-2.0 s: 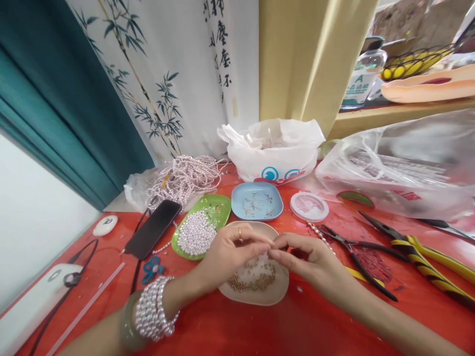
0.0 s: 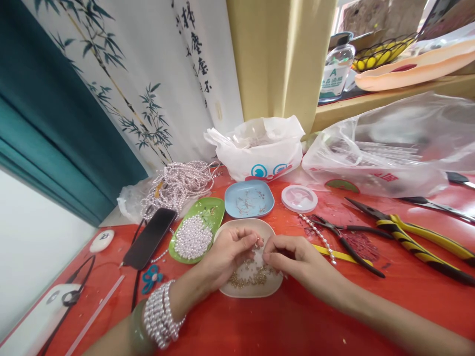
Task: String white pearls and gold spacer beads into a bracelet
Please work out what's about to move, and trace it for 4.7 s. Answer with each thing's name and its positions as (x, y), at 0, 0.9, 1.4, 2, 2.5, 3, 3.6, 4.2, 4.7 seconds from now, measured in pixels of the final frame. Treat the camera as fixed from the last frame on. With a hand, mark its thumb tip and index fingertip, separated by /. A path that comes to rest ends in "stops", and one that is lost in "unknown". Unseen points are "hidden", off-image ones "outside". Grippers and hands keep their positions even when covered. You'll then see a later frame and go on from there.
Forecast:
white pearl: hidden hidden hidden hidden (251, 233) (252, 236) (254, 234) (253, 237) (256, 241)
left hand: (262, 236)/(261, 243) (245, 222)/(244, 216) (207, 227)/(209, 226) (205, 219)/(207, 220) (252, 234)/(248, 232) (253, 237)/(251, 233) (254, 234)/(254, 233) (253, 236)/(255, 235) (255, 242)/(258, 239)
right hand: (266, 257)/(269, 270) (261, 250)/(264, 262) (262, 246)/(264, 257) (262, 251)/(261, 260) (261, 251)/(265, 269) (258, 250)/(265, 266) stops

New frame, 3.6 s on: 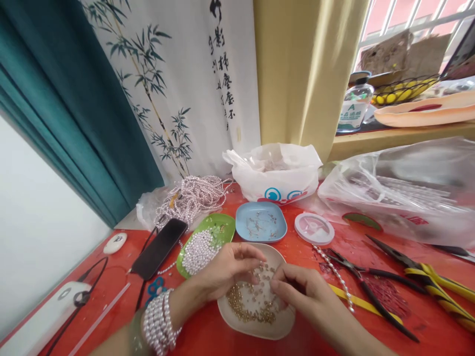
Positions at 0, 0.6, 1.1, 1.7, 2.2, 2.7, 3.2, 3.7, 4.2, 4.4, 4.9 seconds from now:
pearl and gold bead strand: (335, 273) (332, 272) (331, 274) (330, 275) (326, 271) stops
white pearl: (265, 263) (265, 266) (267, 271) (266, 271) (266, 271) (267, 273) (267, 280) stops
left hand: (265, 263)/(265, 261) (265, 265)/(266, 263) (267, 272)/(269, 269) (269, 273)/(266, 268) (269, 273)/(268, 271) (271, 278)/(268, 273) (274, 285)/(270, 281) (272, 285)/(268, 279) (272, 282)/(269, 277) stops
right hand: (270, 283)/(275, 302) (272, 284)/(278, 302) (272, 281)/(276, 299) (271, 279)/(278, 297) (276, 278)/(281, 297) (271, 279)/(278, 297) (271, 280)/(273, 297) (272, 278)/(270, 284) (274, 284)/(276, 295) (272, 282)/(276, 294) (270, 280)/(274, 289)

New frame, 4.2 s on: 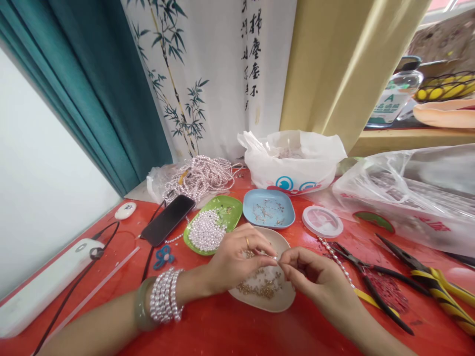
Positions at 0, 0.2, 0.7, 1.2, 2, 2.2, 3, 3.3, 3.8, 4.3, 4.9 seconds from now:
pearl and gold bead strand: (338, 262) (338, 262) (339, 262) (333, 259) (335, 311) (342, 285) (313, 250) (313, 247) (326, 243) (320, 241) (320, 241)
left hand: (280, 263)/(278, 259) (280, 264)/(277, 260) (281, 264)/(279, 259) (280, 264)/(286, 262) (273, 246)/(279, 251) (258, 234)/(262, 238) (219, 207)/(220, 211) (231, 207)/(233, 208) (269, 239)/(265, 238) (270, 245)/(269, 240) (271, 246)/(271, 241)
right hand: (281, 266)/(281, 276) (279, 264)/(281, 275) (277, 262)/(279, 270) (276, 263)/(270, 265) (285, 258)/(285, 268) (305, 231)/(306, 242) (364, 202)/(353, 207) (363, 200)/(349, 200) (282, 259)/(285, 270) (279, 266)/(284, 278) (279, 267)/(284, 276)

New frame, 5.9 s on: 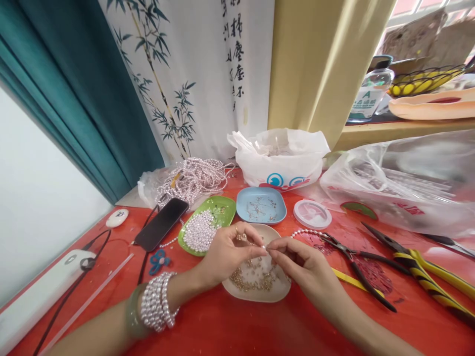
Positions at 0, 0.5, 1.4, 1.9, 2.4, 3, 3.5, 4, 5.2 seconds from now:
pearl and gold bead strand: (305, 231) (305, 232) (288, 243) (312, 235) (294, 253) (308, 233) stops
left hand: (268, 252)/(260, 247) (266, 244)/(267, 247) (264, 268)/(265, 267) (265, 267)/(264, 271) (264, 248)/(265, 249) (265, 245)/(263, 238) (265, 244)/(263, 239) (267, 248)/(265, 236) (226, 214)/(227, 216)
right hand: (270, 251)/(268, 255) (269, 253)/(268, 257) (291, 226)/(295, 236) (342, 190)/(336, 195) (292, 229)/(293, 238) (277, 261)/(278, 272) (275, 261)/(276, 272) (271, 256)/(272, 266) (267, 256)/(268, 264)

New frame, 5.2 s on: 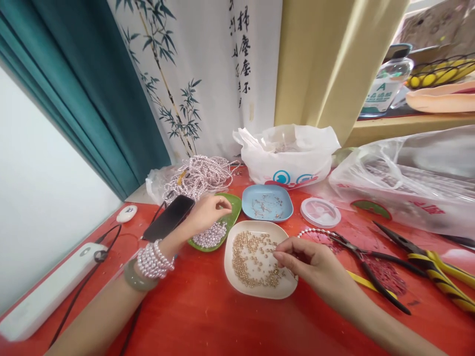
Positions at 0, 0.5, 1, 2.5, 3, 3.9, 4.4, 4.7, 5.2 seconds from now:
pearl and gold bead strand: (313, 230) (315, 230) (314, 230) (301, 258) (321, 272) (336, 275) (362, 326) outside (356, 304)
left hand: (232, 212)/(233, 213) (268, 240)/(266, 235) (270, 241)/(267, 236) (291, 221)/(286, 225) (252, 158)/(245, 163) (237, 191)/(233, 193) (283, 205)/(277, 205) (331, 232)/(332, 239) (235, 201)/(240, 204)
right hand: (274, 253)/(275, 261) (275, 253)/(280, 265) (275, 255)/(279, 266) (293, 232)/(286, 237) (311, 238)/(308, 245) (415, 345)/(415, 353) (449, 293)/(432, 288) (325, 245)/(308, 235) (323, 219)/(323, 226)

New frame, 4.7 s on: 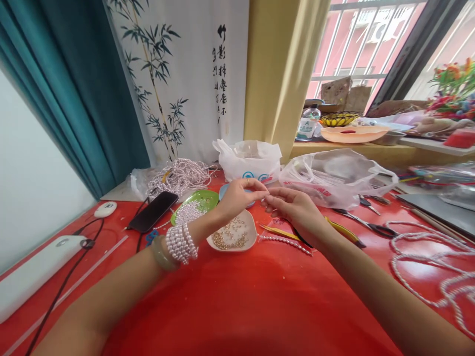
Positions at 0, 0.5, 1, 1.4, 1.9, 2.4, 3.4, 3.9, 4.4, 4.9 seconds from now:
pearl and gold bead strand: (286, 240) (282, 232) (280, 226) (267, 222) (270, 222) (266, 221) (290, 229) (292, 229) (289, 228) (293, 230)
left hand: (268, 193)/(269, 196) (216, 189)/(219, 191) (224, 211)/(229, 215) (237, 215)/(237, 219) (237, 214)/(237, 218) (246, 207)/(243, 207) (245, 208)/(245, 209) (238, 201)/(238, 197) (204, 208)/(208, 208) (233, 202)/(232, 202)
right hand: (265, 196)/(259, 197) (268, 192)/(270, 199) (254, 192)/(255, 199) (252, 203)/(252, 209) (254, 201)/(254, 207) (251, 206)/(253, 214) (245, 217)/(248, 222) (243, 212)/(245, 222) stops

